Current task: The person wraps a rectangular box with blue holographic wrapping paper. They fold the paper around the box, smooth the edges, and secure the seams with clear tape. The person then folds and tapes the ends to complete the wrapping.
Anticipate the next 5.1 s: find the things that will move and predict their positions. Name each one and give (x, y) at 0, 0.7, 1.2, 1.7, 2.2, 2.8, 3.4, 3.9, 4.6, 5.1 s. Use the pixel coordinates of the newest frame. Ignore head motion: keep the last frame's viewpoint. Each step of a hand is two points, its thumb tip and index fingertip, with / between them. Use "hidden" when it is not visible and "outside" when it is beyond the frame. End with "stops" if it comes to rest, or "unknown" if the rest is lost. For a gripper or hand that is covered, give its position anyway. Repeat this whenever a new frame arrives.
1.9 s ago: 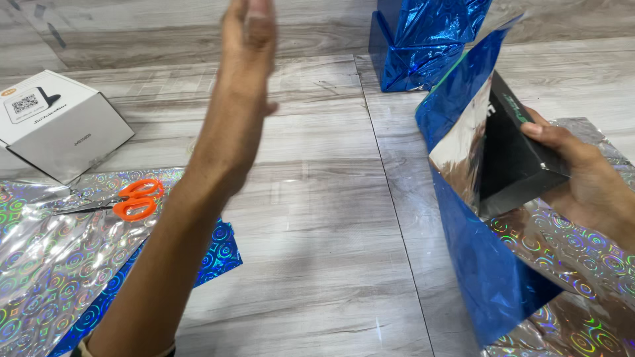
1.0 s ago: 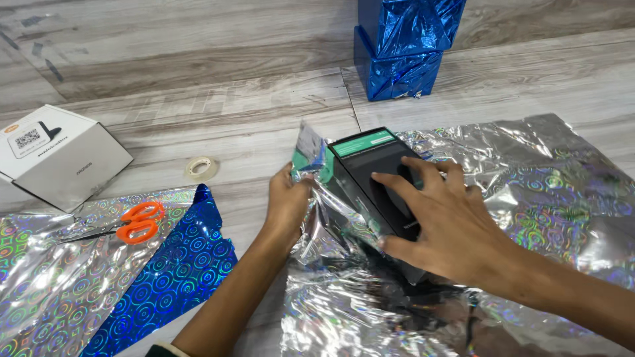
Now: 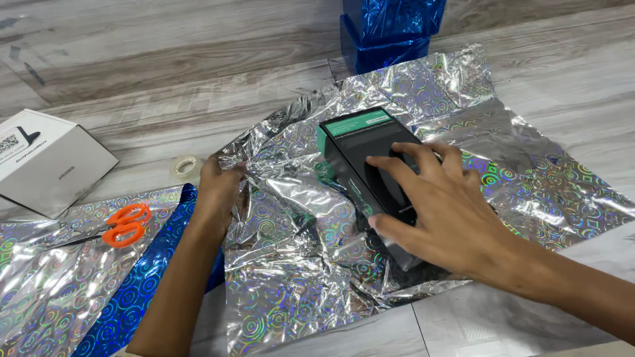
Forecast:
black and green rectangular box: (382, 188) (380, 182) (371, 165) (368, 161) (389, 158) (391, 157) (367, 189) (362, 197) hidden hidden
blue and silver holographic wrapping sheet: (387, 203) (373, 210) (372, 207) (375, 206) (373, 207) (372, 200) (346, 204) (352, 198) (352, 207) (345, 208)
left hand: (244, 163)/(241, 154) (244, 166)/(228, 149) (241, 159)/(230, 144) (241, 161)/(233, 150) (236, 159)/(223, 147) (403, 148)/(364, 116) (360, 127)/(363, 128) (346, 130)/(323, 111) (338, 145)/(315, 117) (366, 118)/(354, 100)
right hand: (381, 228)/(377, 159) (390, 256)/(396, 177) (406, 231)/(406, 182) (352, 232)/(349, 167) (378, 227)/(377, 168) (514, 157)/(529, 152) (383, 156)/(365, 114) (368, 231)/(334, 178) (370, 208)/(358, 159) (373, 245)/(351, 203)

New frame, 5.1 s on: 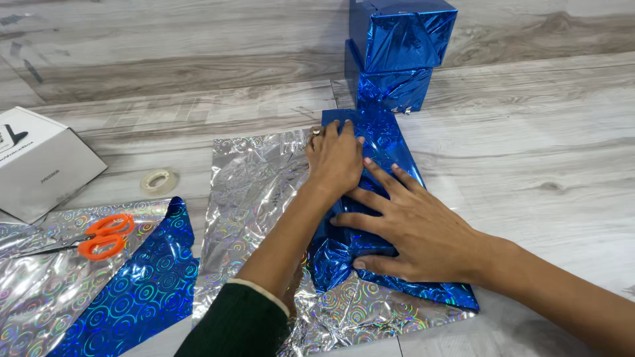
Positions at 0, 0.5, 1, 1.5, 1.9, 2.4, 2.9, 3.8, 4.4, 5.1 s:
blue and silver holographic wrapping sheet: (332, 228) (339, 234) (344, 241) (341, 236) (350, 229) (355, 228) (347, 231) (399, 218) (385, 201) (341, 177)
left hand: (359, 140)/(348, 121) (333, 160)/(318, 126) (336, 192)/(326, 140) (333, 180)/(350, 151) (350, 172)/(361, 159) (348, 172)/(353, 159) (269, 185)/(235, 182) (445, 123)/(432, 138) (445, 183)/(449, 159) (391, 157)/(354, 120)
right hand: (357, 269)/(337, 224) (409, 272)/(357, 245) (392, 294)/(362, 254) (388, 316)/(373, 293) (410, 235)/(396, 217) (376, 241)/(351, 218) (370, 273)/(360, 245) (392, 284)/(375, 259) (493, 196)/(479, 205) (428, 173)/(413, 160)

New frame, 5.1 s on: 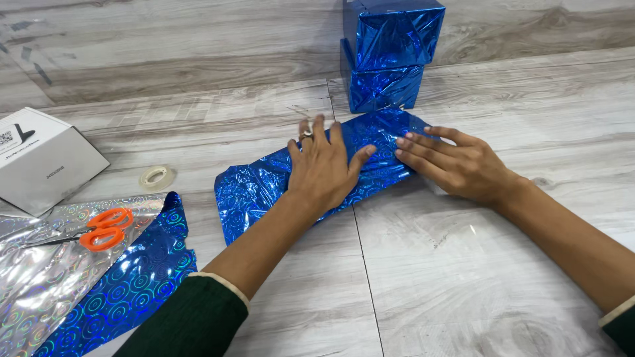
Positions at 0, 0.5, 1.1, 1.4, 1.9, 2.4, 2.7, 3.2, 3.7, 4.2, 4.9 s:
blue and silver holographic wrapping sheet: (332, 171) (331, 177) (336, 182) (337, 178) (339, 181) (336, 156) (344, 169) (328, 195) (334, 193) (338, 185) (362, 199)
left hand: (380, 151)/(345, 115) (380, 188)/(346, 132) (328, 186)/(307, 144) (276, 269)/(291, 195) (349, 209)/(333, 140) (316, 177)/(320, 138) (321, 176)/(314, 128) (339, 200)/(350, 177) (342, 196)/(343, 173) (358, 208)/(351, 189) (359, 263)/(362, 251)
right hand: (417, 167)/(402, 154) (469, 137)/(453, 152) (358, 215)/(341, 150) (360, 220)/(339, 150) (358, 215)/(341, 145) (376, 169)/(366, 133) (387, 179)/(376, 131) (379, 187)/(366, 153) (380, 205)/(367, 158) (388, 141)/(380, 144) (387, 73)/(394, 82)

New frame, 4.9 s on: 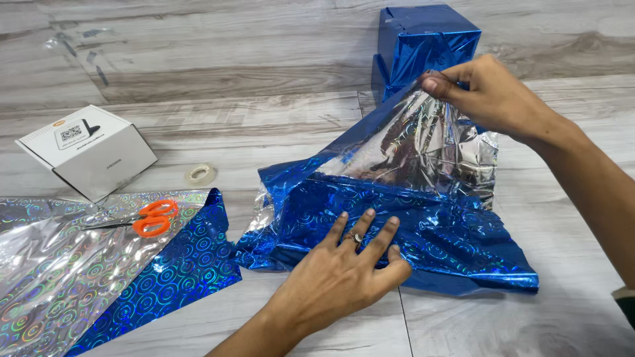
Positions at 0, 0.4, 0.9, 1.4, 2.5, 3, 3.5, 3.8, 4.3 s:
black and green rectangular box: hidden hidden hidden hidden (384, 227) (391, 211) (403, 103) outside (383, 233)
blue and silver holographic wrapping sheet: (392, 208) (384, 226) (389, 233) (365, 220) (354, 225) (360, 228) (390, 172) (378, 104) (362, 186)
left hand: (387, 271)/(390, 259) (429, 334)/(414, 254) (413, 231)/(399, 211) (337, 201)/(315, 206) (308, 225)/(296, 212) (326, 251)/(312, 217) (287, 153)/(283, 156) (299, 13)/(308, 23) (320, 295)/(320, 300)
right hand: (424, 88)/(428, 97) (412, 113)/(416, 118) (427, 120)/(422, 98) (391, 248)/(407, 196) (463, 230)/(455, 197) (467, 254)/(459, 222) (513, 190)/(523, 153) (501, 37)/(517, 15) (480, 280)/(475, 271)

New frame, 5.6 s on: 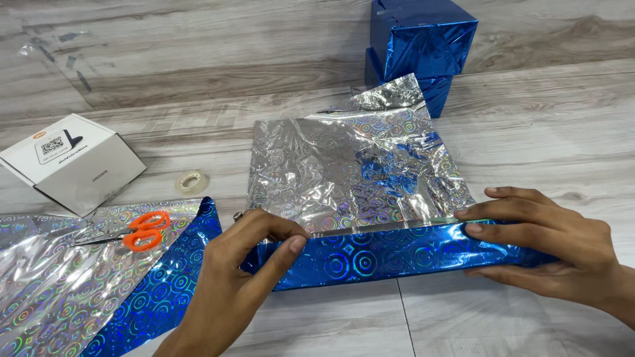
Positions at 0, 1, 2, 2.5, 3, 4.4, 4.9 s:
black and green rectangular box: (382, 230) hidden (359, 237) (374, 239) (396, 241) (364, 190) (358, 224)
blue and silver holographic wrapping sheet: (367, 198) (382, 189) (376, 188) (388, 186) (406, 183) (355, 180) (360, 195)
small strip of clear tape: hidden hidden outside outside hidden (380, 132) (439, 103)
left hand: (300, 247)/(297, 240) (383, 264)/(375, 206) (341, 258)/(353, 238) unknown
right hand: (478, 273)/(473, 225) (511, 257)/(500, 195) outside outside outside (394, 215)/(389, 126) (415, 226)/(429, 120)

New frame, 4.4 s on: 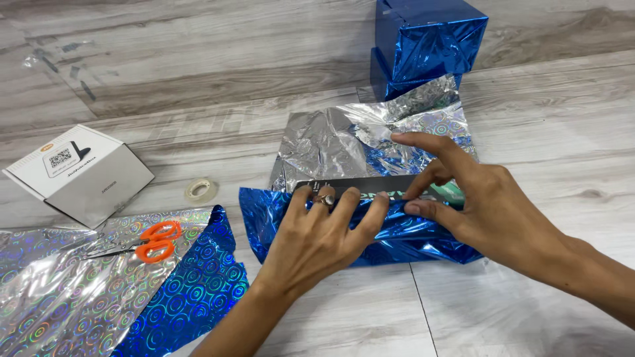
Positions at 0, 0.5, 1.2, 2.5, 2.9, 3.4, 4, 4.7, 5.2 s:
black and green rectangular box: (377, 193) (372, 228) (360, 296) (360, 218) (359, 227) (371, 250) (368, 270) (364, 253) hidden
blue and silver holographic wrapping sheet: (367, 183) (373, 199) (356, 233) (367, 227) (360, 228) (357, 261) (366, 265) (360, 258) (349, 253)
small strip of clear tape: (391, 135) (450, 104) hidden (350, 99) (333, 83) (378, 182) (403, 238) (428, 159) (367, 180)
left hand: (377, 226)/(382, 187) (364, 285)/(379, 268) (356, 356)/(374, 320) (364, 264)/(372, 217) (367, 265)/(372, 221) (350, 258)/(338, 216) (335, 273)/(338, 263) (322, 271)/(322, 264) (318, 225)/(302, 188)
right hand: (408, 217)/(400, 129) (429, 228)/(440, 122) (426, 346)/(390, 198) (348, 141)/(341, 96) (359, 148)/(335, 85) (399, 243)/(386, 192) (414, 275)/(414, 249) (411, 225)/(435, 163) (375, 255)/(373, 187)

